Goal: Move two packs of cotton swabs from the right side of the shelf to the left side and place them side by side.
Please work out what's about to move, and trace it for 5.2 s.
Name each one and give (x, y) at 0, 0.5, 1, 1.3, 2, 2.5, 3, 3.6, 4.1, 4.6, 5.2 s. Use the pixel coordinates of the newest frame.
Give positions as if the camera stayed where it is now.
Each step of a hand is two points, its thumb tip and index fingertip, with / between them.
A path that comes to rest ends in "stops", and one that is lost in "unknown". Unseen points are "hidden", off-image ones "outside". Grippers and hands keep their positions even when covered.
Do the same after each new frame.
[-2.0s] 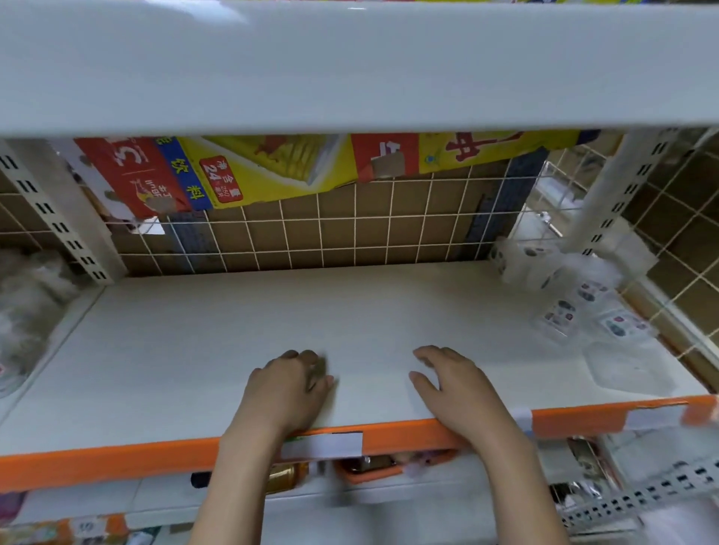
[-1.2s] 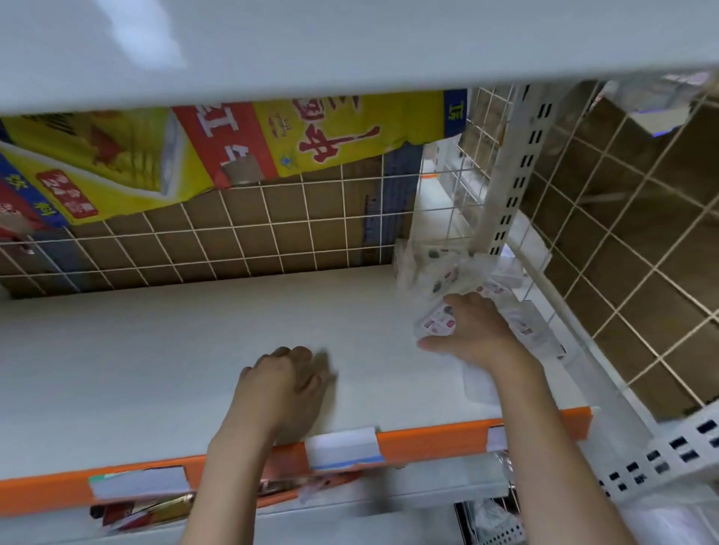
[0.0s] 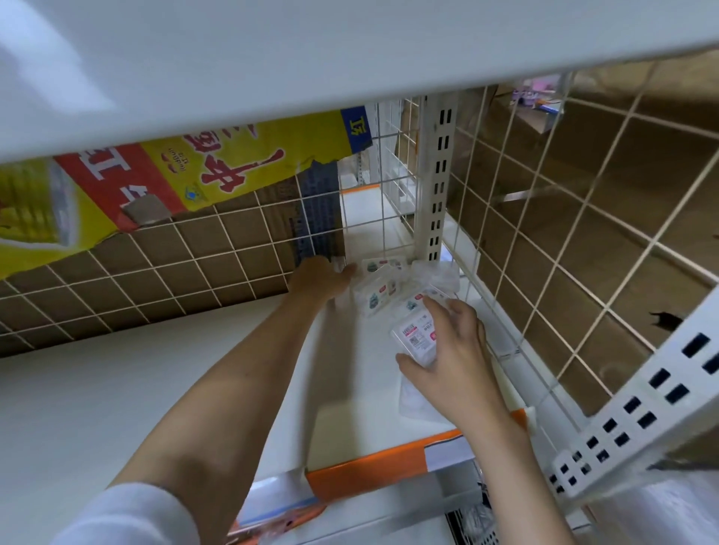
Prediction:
clear cotton swab box: (418, 335) (339, 337) (67, 423) outside outside outside outside outside outside outside outside
clear cotton swab box: (339, 276) (275, 301) (27, 425) outside outside outside outside outside outside outside outside
left hand: (355, 260)/(331, 283) (276, 312)/(263, 306) (7, 448)/(0, 426) outside outside outside outside outside outside outside outside
right hand: (399, 356)/(423, 298) (326, 355)/(351, 299) (82, 440)/(118, 367) outside/(29, 421) (10, 469)/outside outside outside outside outside outside outside

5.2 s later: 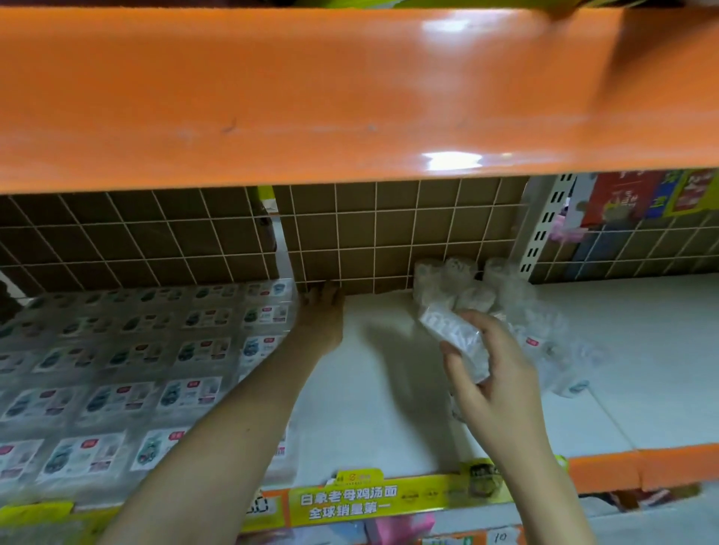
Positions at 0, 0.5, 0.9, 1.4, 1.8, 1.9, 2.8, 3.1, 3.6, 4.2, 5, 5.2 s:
clear cotton swab box: (453, 334) (411, 336) (334, 301) (312, 296) (314, 294) (314, 293) (316, 294) (316, 294) (316, 294) (316, 294) (316, 294) hidden
left hand: (331, 318)/(337, 284) (304, 297)/(295, 288) (282, 312)/(274, 293) (275, 325)/(277, 307) (281, 314)/(273, 297) (281, 313)/(272, 297) (388, 305)/(384, 315) (582, 340)/(531, 325) (685, 364)/(655, 349) (666, 382)/(622, 373) outside outside
right hand: (450, 348)/(449, 313) (412, 353)/(410, 319) (342, 315)/(334, 290) (317, 334)/(315, 299) (325, 322)/(319, 295) (324, 322)/(318, 294) (478, 326)/(481, 304) (648, 363)/(632, 328) outside/(718, 347) (685, 375)/(651, 348) outside outside

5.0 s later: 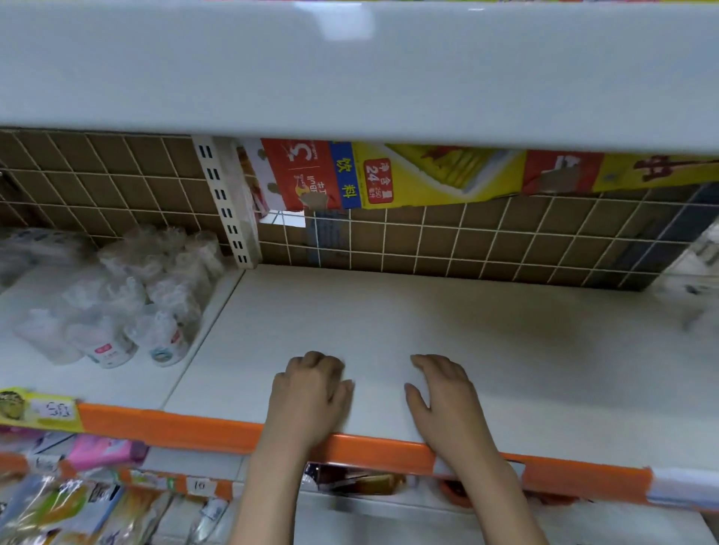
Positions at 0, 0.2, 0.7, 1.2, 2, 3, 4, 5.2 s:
clear cotton swab box: hidden hidden outside outside outside (698, 333) (381, 339) (29, 326)
clear cotton swab box: hidden hidden outside outside outside outside (474, 361) (146, 323)
left hand: (349, 380)/(340, 369) (365, 356)/(357, 347) (461, 353)/(443, 338) (666, 390)/(638, 373) outside/(718, 291) (702, 339)/(679, 303) (382, 339)/(382, 299) (40, 350)/(4, 309)
right hand: (411, 384)/(411, 356) (429, 378)/(432, 353) (527, 377)/(521, 351) outside outside outside (436, 378)/(478, 332) (134, 344)/(148, 291)

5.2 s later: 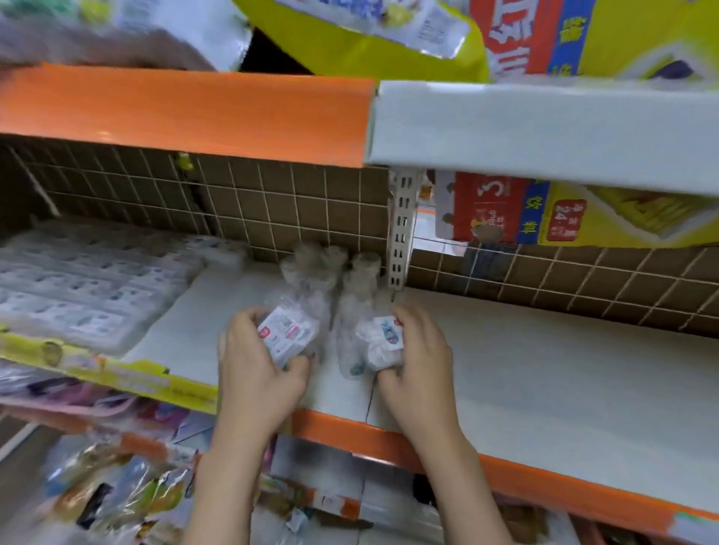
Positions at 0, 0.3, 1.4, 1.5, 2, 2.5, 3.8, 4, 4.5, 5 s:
clear cotton swab box: (285, 333) (236, 332) (116, 267) (122, 268) (117, 266) (113, 259) (222, 267) (220, 266) (219, 269) (210, 265)
clear cotton swab box: (381, 340) (323, 325) (166, 273) (178, 277) (207, 257) (199, 275) hidden hidden hidden hidden
left hand: (300, 356)/(268, 315) (275, 344)/(220, 311) (113, 277)/(127, 247) (119, 276)/(133, 248) (116, 272)/(131, 246) (110, 264)/(123, 244) (225, 275)/(239, 245) (222, 282)/(237, 248) (216, 282)/(232, 246) (236, 281)/(240, 261)
right hand: (383, 360)/(387, 311) (326, 339)/(325, 294) (161, 288)/(178, 262) (171, 292)/(187, 269) (209, 266)/(222, 245) (196, 289)/(207, 284) (222, 303)/(237, 311) (222, 305)/(235, 314) (213, 296)/(233, 288) (278, 297)/(301, 286)

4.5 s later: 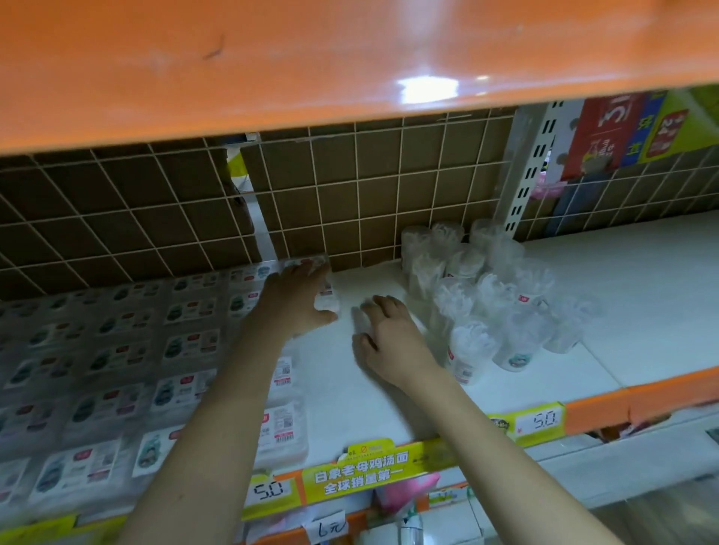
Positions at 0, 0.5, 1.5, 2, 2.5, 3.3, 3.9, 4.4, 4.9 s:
left hand: (338, 312)/(328, 262) (419, 297)/(393, 273) (578, 280)/(518, 276) outside/(686, 260) outside outside outside outside outside
right hand: (361, 328)/(364, 310) (534, 293)/(512, 274) (623, 309)/(601, 280) outside/(712, 259) outside outside outside outside outside

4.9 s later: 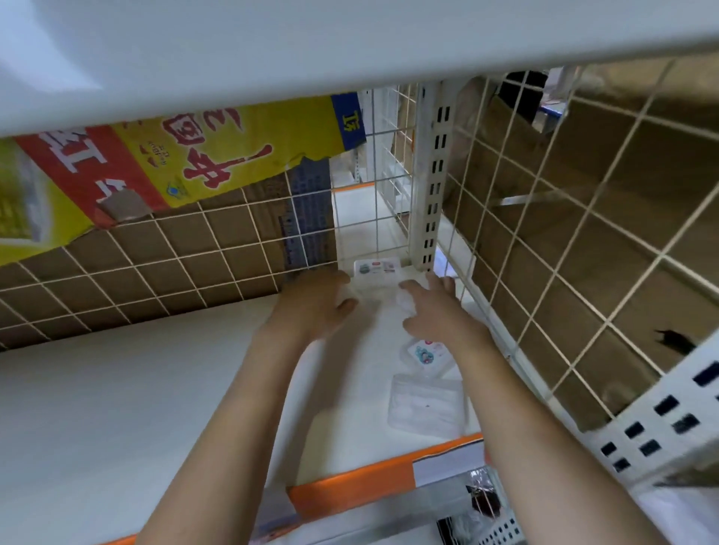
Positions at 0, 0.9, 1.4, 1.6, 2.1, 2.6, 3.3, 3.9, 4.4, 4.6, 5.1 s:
clear cotton swab box: (376, 271) (376, 271) (387, 272) (379, 284) (209, 354) outside outside outside outside outside outside
clear cotton swab box: (415, 291) (414, 277) (442, 324) (437, 328) (298, 359) (58, 416) (43, 402) outside outside outside outside
left hand: (356, 295)/(352, 276) (355, 304)/(350, 291) (387, 298)/(385, 263) (390, 300)/(371, 266) (221, 379)/(194, 337) outside outside outside outside outside outside
right hand: (409, 316)/(403, 277) (403, 282)/(413, 256) (427, 345)/(450, 291) (415, 346)/(440, 298) (256, 387)/(280, 324) outside/(14, 377) outside/(9, 414) outside outside outside outside

